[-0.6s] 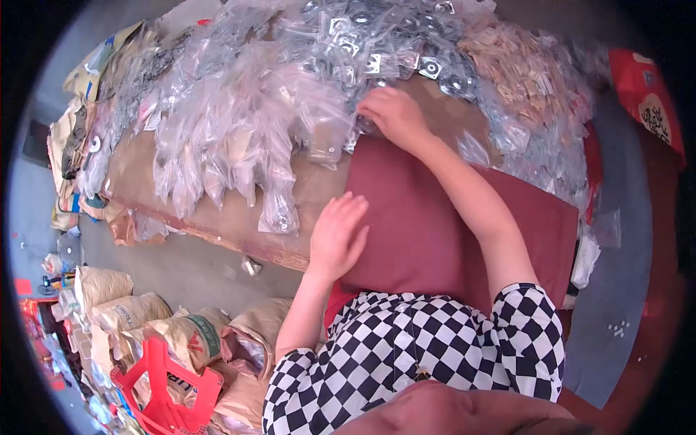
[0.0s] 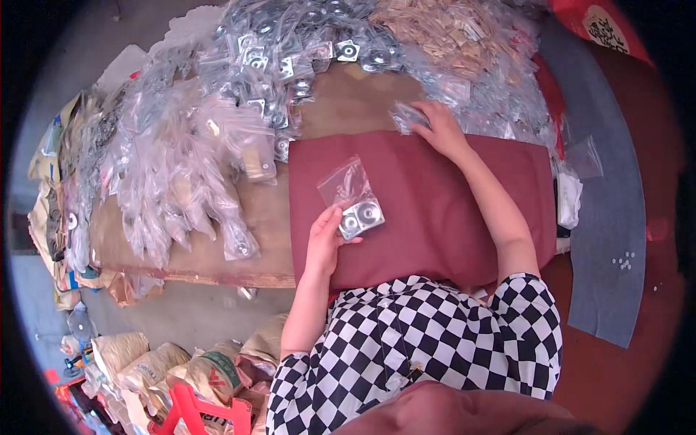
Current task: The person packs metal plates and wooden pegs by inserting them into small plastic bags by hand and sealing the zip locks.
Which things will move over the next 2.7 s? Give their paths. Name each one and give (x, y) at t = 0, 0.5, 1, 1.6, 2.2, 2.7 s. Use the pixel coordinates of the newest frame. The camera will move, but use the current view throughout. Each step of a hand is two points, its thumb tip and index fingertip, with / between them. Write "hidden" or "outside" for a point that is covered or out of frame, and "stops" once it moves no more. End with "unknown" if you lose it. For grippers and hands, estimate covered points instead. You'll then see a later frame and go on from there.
clear zip bag with square metal plates: (353, 204) (356, 194) (375, 199) (366, 200) (367, 196) (366, 216)
small clear plastic packet: hidden hidden hidden (526, 78) (492, 77) (369, 187)
left hand: (338, 209)/(351, 202) (333, 198)/(350, 190) (366, 194)/(370, 196) (348, 198)/(356, 195) (345, 197)/(352, 190) (354, 212)/(357, 202)
right hand: (414, 122)/(416, 102) (415, 119)/(409, 126) (489, 97)/(494, 89) (527, 75)/(527, 73) (490, 74)/(492, 74) (364, 190)/(356, 163)

